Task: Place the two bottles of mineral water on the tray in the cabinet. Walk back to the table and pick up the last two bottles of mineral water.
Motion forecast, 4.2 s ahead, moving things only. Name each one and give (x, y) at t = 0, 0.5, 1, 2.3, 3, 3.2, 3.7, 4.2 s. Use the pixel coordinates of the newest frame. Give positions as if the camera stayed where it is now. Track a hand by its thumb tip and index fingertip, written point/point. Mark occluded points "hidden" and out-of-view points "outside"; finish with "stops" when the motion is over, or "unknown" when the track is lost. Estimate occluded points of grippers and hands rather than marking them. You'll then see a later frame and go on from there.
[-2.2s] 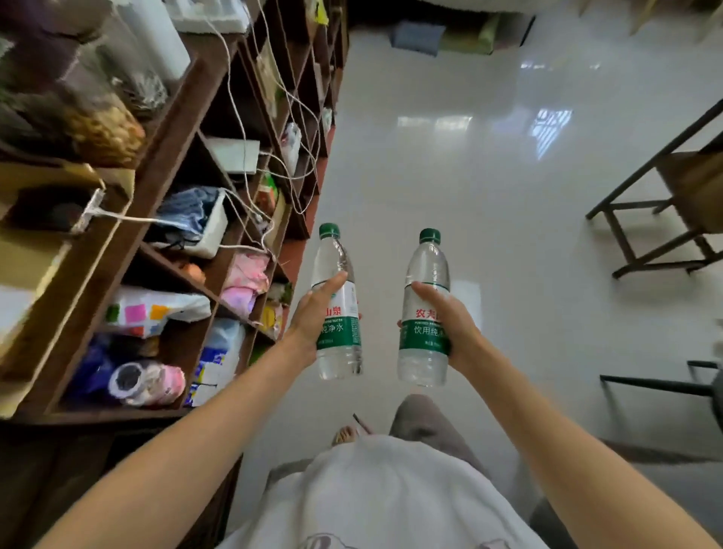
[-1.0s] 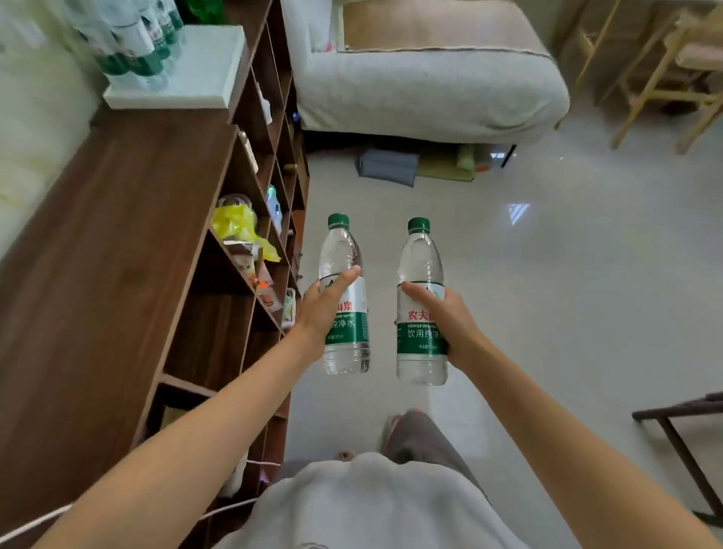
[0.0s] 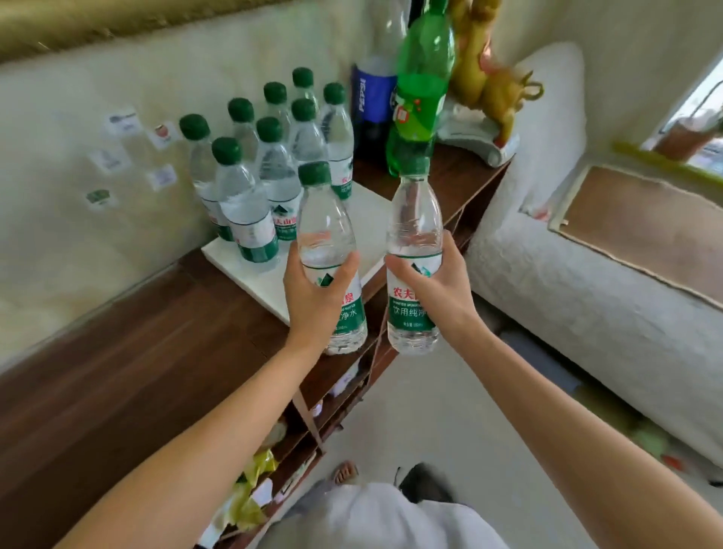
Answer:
green-capped mineral water bottle: (331, 263) (296, 199) (305, 214) (290, 217) (289, 216) (286, 216) (296, 252) hidden
green-capped mineral water bottle: (415, 260) (344, 169) (340, 182) (315, 202) (312, 200) (311, 198) (334, 230) hidden
left hand: (356, 253)/(329, 232) (300, 220)/(260, 222) (308, 243)/(252, 238) (310, 263)/(252, 247) (308, 268)/(256, 251) (303, 277)/(259, 264) outside/(242, 544) unknown
right hand: (386, 258)/(410, 234) (319, 206)/(327, 171) (318, 225)/(323, 185) (319, 261)/(316, 225) (318, 264)/(313, 223) (321, 261)/(315, 223) (283, 466)/(268, 461) unknown

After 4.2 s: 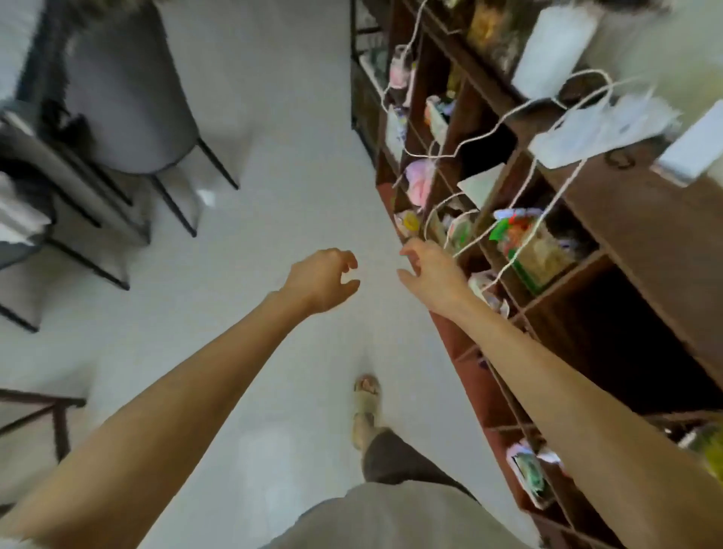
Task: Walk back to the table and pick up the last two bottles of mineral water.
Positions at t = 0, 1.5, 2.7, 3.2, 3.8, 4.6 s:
left hand: (359, 278)/(356, 261) outside outside outside outside outside
right hand: (400, 274)/(402, 259) outside outside outside outside outside

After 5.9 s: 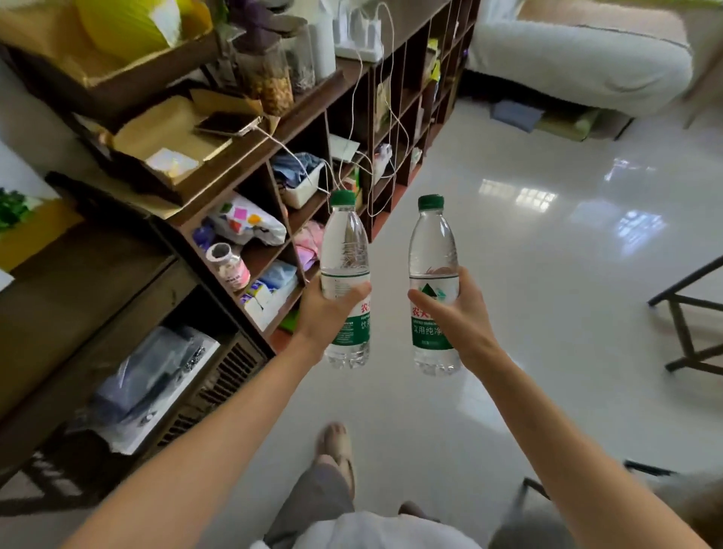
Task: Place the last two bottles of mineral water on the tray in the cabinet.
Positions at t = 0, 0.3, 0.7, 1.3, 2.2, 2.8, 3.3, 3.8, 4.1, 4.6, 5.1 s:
green-capped mineral water bottle: (346, 280) (366, 169) (433, 86) (486, 13) outside outside outside outside outside outside outside
green-capped mineral water bottle: (434, 285) (431, 174) (482, 99) (520, 24) outside outside outside outside outside outside outside
left hand: (371, 287)/(362, 274) (383, 176)/(376, 170) (447, 93)/(442, 94) (498, 14)/(489, 23) outside outside outside outside outside outside outside
right hand: (408, 295)/(429, 273) (409, 175)/(432, 168) (465, 100)/(484, 96) (506, 25)/(520, 24) outside outside outside outside outside outside outside

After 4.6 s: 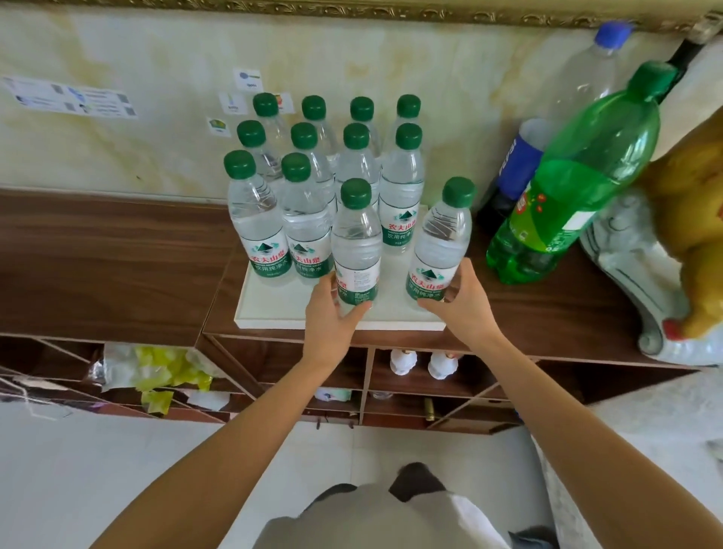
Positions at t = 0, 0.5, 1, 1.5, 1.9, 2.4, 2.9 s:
green-capped mineral water bottle: (356, 247) (356, 230) (356, 228) (351, 218) stops
green-capped mineral water bottle: (438, 246) (435, 233) (435, 231) (433, 229) (432, 229) (405, 225) (399, 219)
left hand: (371, 303)/(344, 273) (373, 289)/(343, 265) (368, 318)/(379, 281) (374, 309)/(370, 271) (371, 307)/(367, 273) (350, 313)/(344, 299) (349, 314)/(344, 302)
right hand: (413, 299)/(436, 266) (414, 290)/(435, 256) (415, 288)/(435, 255) (416, 287)/(434, 253) (414, 285)/(432, 250) (390, 280)/(413, 247) (383, 273)/(407, 249)

